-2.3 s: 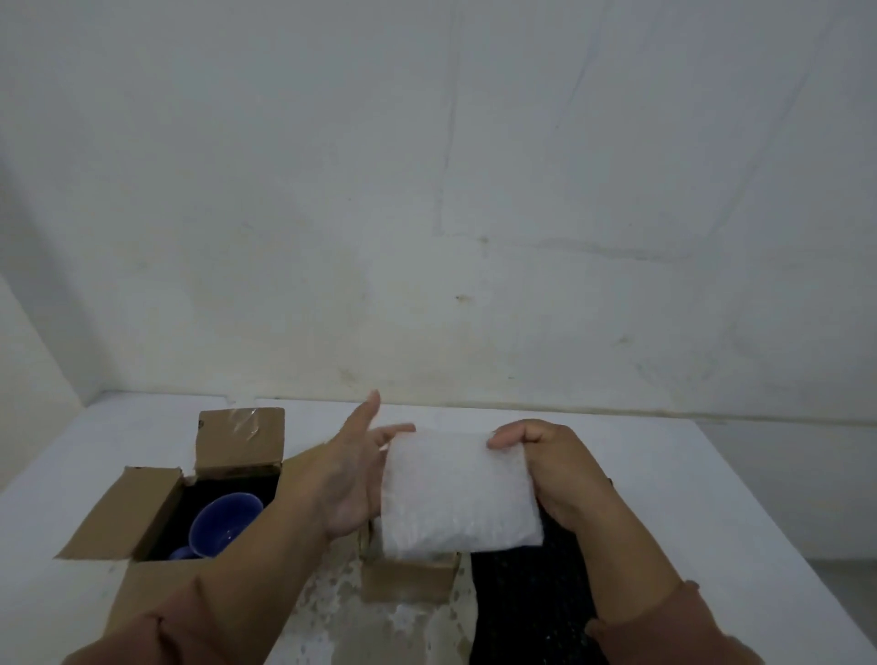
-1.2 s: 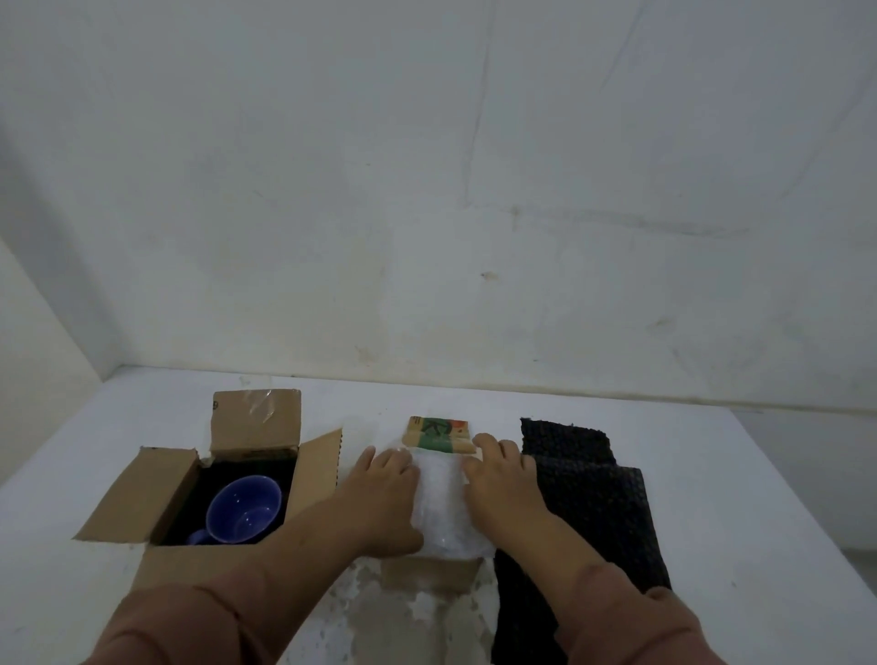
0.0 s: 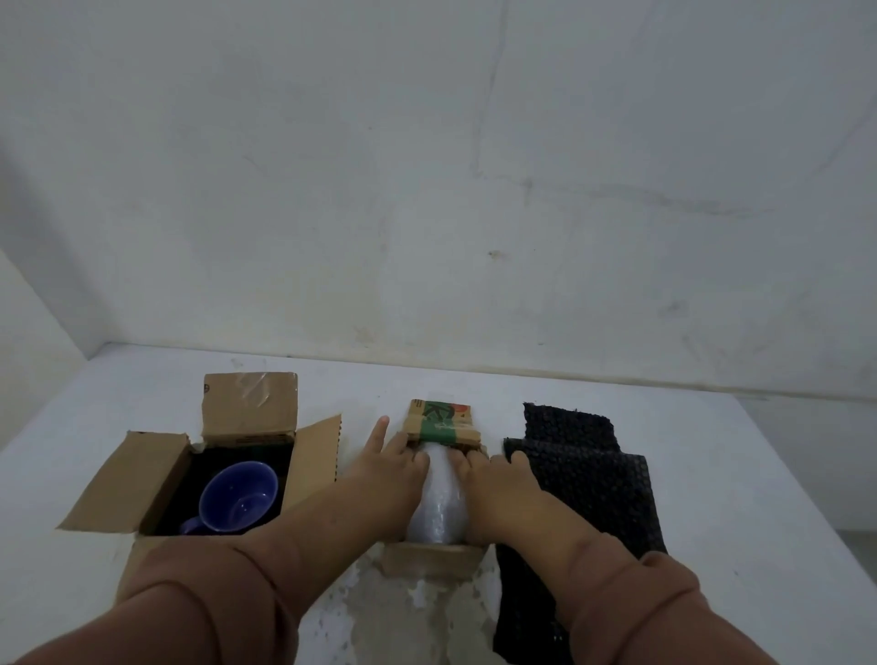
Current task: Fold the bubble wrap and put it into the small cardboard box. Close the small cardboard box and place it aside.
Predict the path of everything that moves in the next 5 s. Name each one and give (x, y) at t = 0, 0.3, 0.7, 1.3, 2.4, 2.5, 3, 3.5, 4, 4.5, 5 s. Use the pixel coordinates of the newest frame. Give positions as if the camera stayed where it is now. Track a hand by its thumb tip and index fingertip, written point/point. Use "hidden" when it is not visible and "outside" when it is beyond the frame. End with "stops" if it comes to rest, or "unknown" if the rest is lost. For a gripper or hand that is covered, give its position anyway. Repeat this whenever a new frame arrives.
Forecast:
small cardboard box: (436, 514) (436, 514) (436, 514) (436, 514) (440, 505) (442, 510) (439, 519) (435, 523) (439, 496) (439, 475) (438, 475)
left hand: (403, 513)/(421, 447) (417, 518)/(437, 434) (412, 520)/(435, 438) (399, 502)/(423, 449) (377, 444)/(422, 455) (380, 446)/(429, 457) (403, 496)/(390, 444) (421, 533)/(392, 477) (418, 449)/(404, 450) (449, 476)/(415, 437) (443, 484)/(416, 435)
right hand: (464, 527)/(451, 445) (435, 532)/(431, 448) (455, 532)/(432, 442) (468, 515)/(447, 442) (481, 457)/(482, 459) (486, 473)/(472, 467) (467, 516)/(483, 478) (463, 525)/(478, 469) (448, 475)/(451, 449) (441, 462)/(471, 410) (436, 482)/(469, 413)

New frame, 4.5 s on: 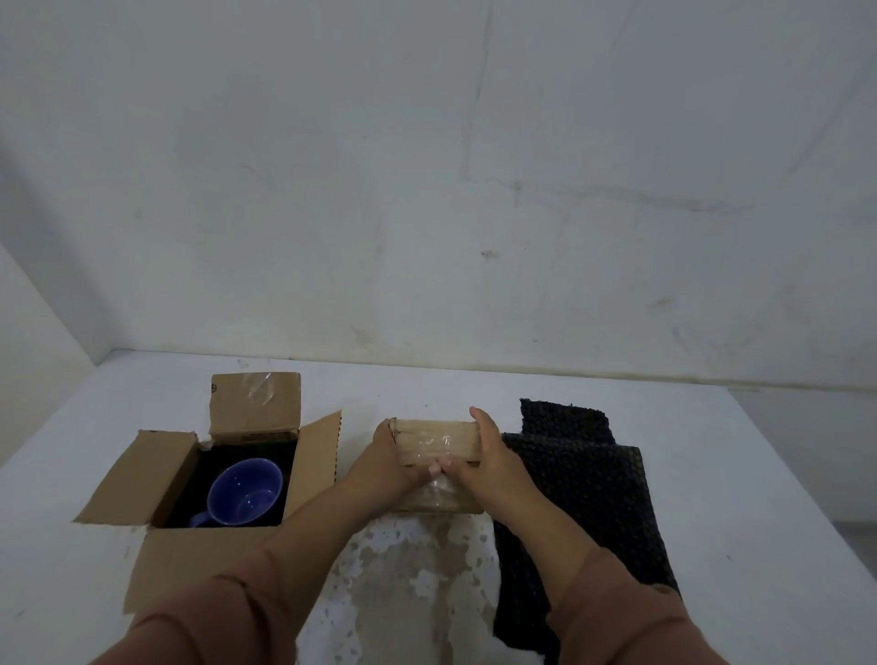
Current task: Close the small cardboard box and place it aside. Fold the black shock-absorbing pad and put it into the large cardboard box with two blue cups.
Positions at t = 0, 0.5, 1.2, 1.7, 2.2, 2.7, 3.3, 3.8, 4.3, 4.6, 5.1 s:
black bubble pad: (584, 528) (584, 528) (584, 528) (584, 528) (584, 528) (588, 525) (596, 521) (505, 470) (302, 499) (219, 437) (190, 459)
left hand: (447, 466)/(414, 431) (441, 474)/(415, 429) (435, 488)/(414, 432) (436, 474)/(416, 466) (518, 545)/(552, 509) (544, 510)/(526, 504) (587, 506)/(583, 500) (455, 461)/(468, 434) (260, 422)/(287, 443) (195, 426)/(202, 418) (134, 413)/(150, 426)
right hand: (439, 453)/(467, 404) (435, 472)/(466, 406) (453, 470)/(463, 424) (468, 518)/(464, 481) (587, 533)/(583, 504) (575, 563)/(573, 517) (625, 527)/(622, 499) (559, 463)/(547, 445) (357, 418)/(354, 424) (275, 381)/(295, 363) (230, 411)/(198, 414)

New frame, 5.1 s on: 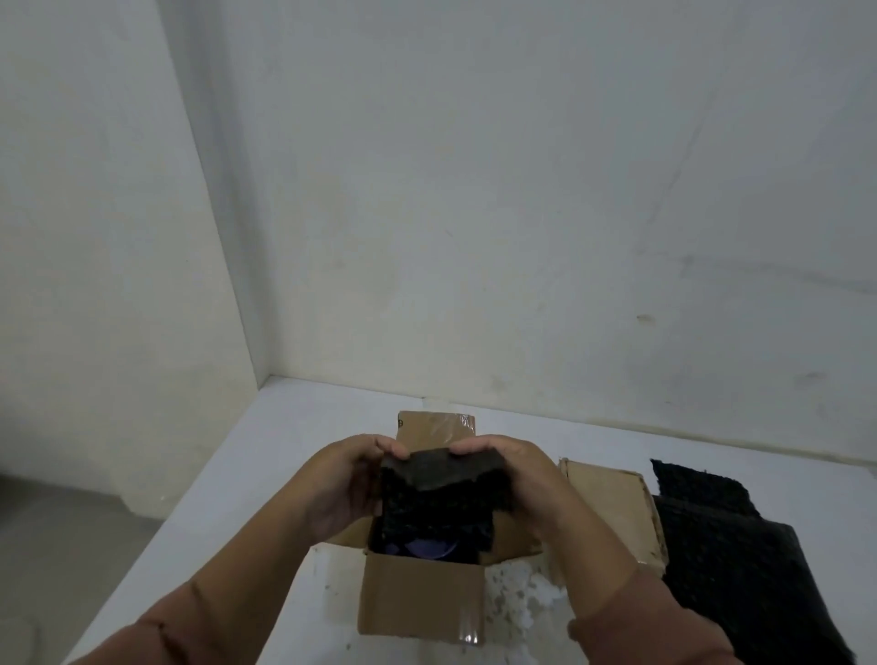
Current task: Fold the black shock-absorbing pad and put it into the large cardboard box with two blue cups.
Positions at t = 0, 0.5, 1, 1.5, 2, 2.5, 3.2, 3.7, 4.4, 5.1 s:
black bubble pad: (441, 494) (422, 461) (415, 480) (404, 497) (411, 492) (411, 495) (430, 489) stops
black bubble pad: (747, 587) (747, 587) (747, 587) (747, 587) (747, 587) (747, 587) (747, 587) (751, 611) (756, 616) (676, 554)
left hand: (387, 446)/(411, 459) (385, 467)/(391, 442) (377, 496)/(383, 495) (390, 521)/(406, 514) (391, 510)/(393, 499) (391, 507)/(395, 506) (706, 629)/(719, 630) (719, 603)/(711, 604) (780, 575)/(780, 587) (659, 510)/(669, 510)
right hand: (467, 452)/(448, 453) (449, 471)/(434, 421) (426, 462)/(420, 460) (421, 483)/(404, 469) (412, 488)/(414, 491) (425, 490)/(407, 482) (734, 619)/(712, 594) (730, 657)/(701, 619) (804, 614)/(805, 627) (765, 564)/(744, 520)

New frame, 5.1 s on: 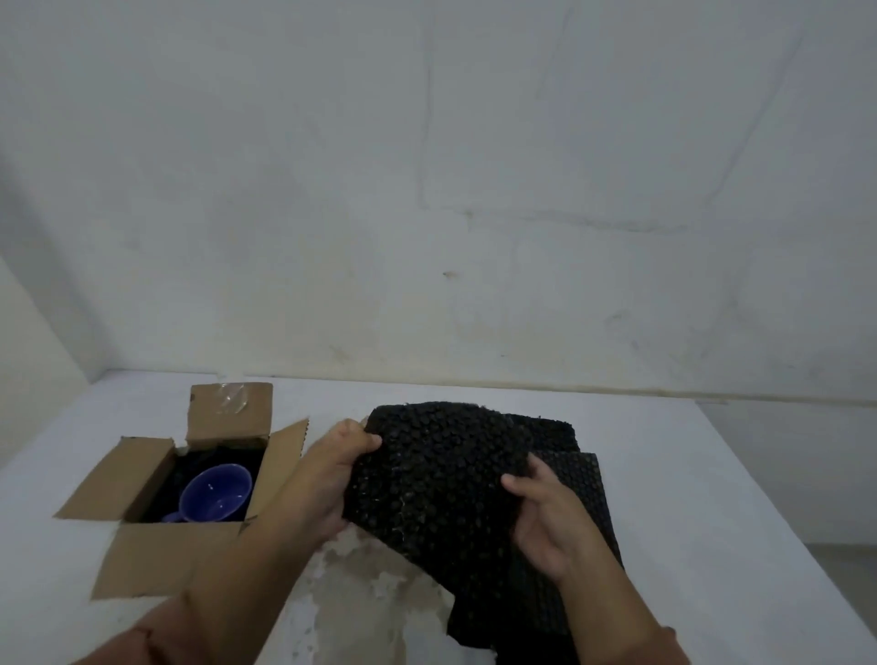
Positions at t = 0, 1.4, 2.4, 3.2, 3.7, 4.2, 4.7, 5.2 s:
black bubble pad: (438, 487) (244, 427) (227, 507) (238, 518) (233, 523) (234, 517) (239, 524) hidden
left hand: (384, 443)/(383, 441) (175, 402)/(206, 399) (168, 507)/(177, 486) (191, 513)/(196, 501) (180, 505)/(194, 509) (186, 493)/(212, 499) (197, 507)/(205, 510) (244, 469)/(266, 477)
right hand: (497, 483)/(495, 448) (254, 400)/(207, 394) (232, 480)/(210, 477) (240, 492)/(227, 492) (231, 493)/(231, 504) (223, 497)/(221, 501) (228, 500)/(243, 504) (282, 439)/(267, 441)

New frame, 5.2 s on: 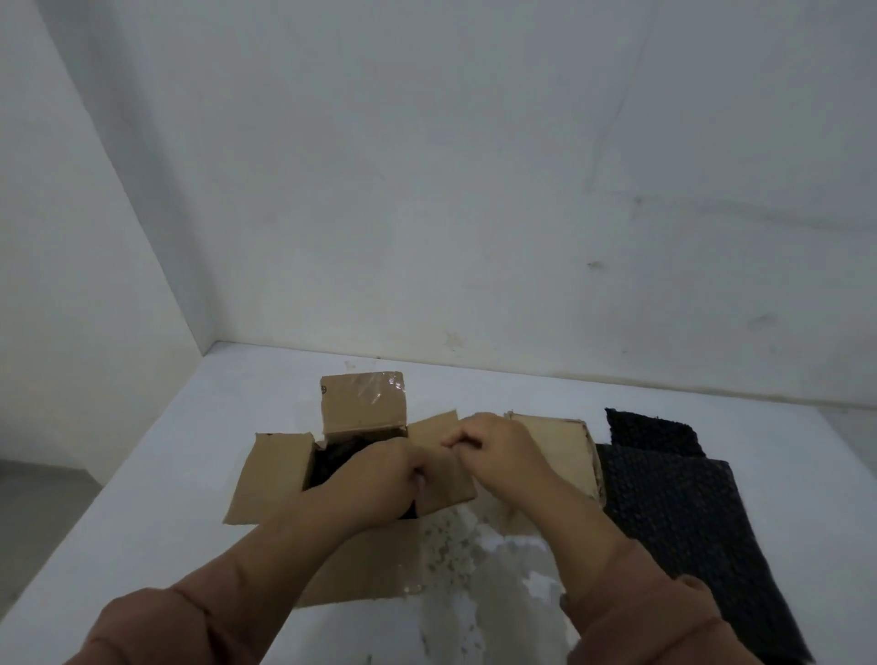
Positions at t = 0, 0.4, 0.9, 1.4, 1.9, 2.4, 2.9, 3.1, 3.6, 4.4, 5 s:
black bubble pad: (678, 528) (678, 528) (701, 542) (674, 519) (591, 446) (498, 402) (437, 437) (424, 448) (403, 434) (379, 461) (384, 468)
left hand: (418, 467)/(435, 475) (645, 563)/(650, 554) (675, 532)/(673, 538) (692, 485)/(697, 482) (533, 413)/(555, 396) (481, 393)/(478, 407) (381, 408)/(410, 409) (381, 400)/(381, 403) (353, 426)/(362, 418) (362, 429)/(371, 401) (379, 451)/(384, 432)
right hand: (458, 439)/(439, 439) (687, 561)/(667, 545) (680, 598)/(657, 566) (742, 516)/(742, 526) (695, 448)/(683, 415) (566, 326)/(579, 292) (478, 408)/(453, 406) (484, 415)/(449, 418) (455, 432)/(433, 424) (403, 448)/(395, 435) (397, 461)/(391, 440)

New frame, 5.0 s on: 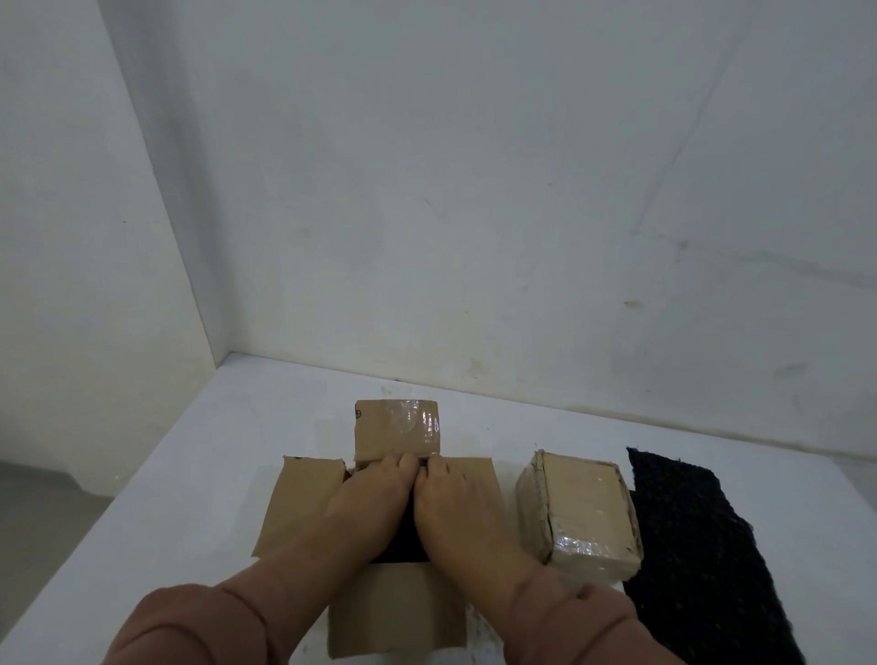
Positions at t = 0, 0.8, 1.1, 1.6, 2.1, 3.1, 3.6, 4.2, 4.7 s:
black bubble pad: (411, 505) (406, 511) (409, 509) (415, 495) (411, 499) (399, 482) stops
black bubble pad: (710, 576) (710, 576) (710, 576) (710, 576) (710, 576) (710, 576) (729, 613) (753, 614) (752, 597)
left hand: (409, 487)/(414, 466) (406, 482)/(416, 457) (402, 488)/(411, 472) (398, 480)/(399, 461) (391, 491)/(396, 479) (665, 575)/(683, 576) (694, 602)/(662, 607) (701, 601)/(706, 614) (726, 574)/(737, 576)
right hand: (430, 500)/(423, 476) (432, 527)/(426, 499) (431, 527)/(430, 511) (431, 516)/(430, 508) (431, 506)/(424, 488) (718, 596)/(694, 576) (699, 653)/(673, 609) (698, 662)/(670, 613) (775, 601)/(778, 606)

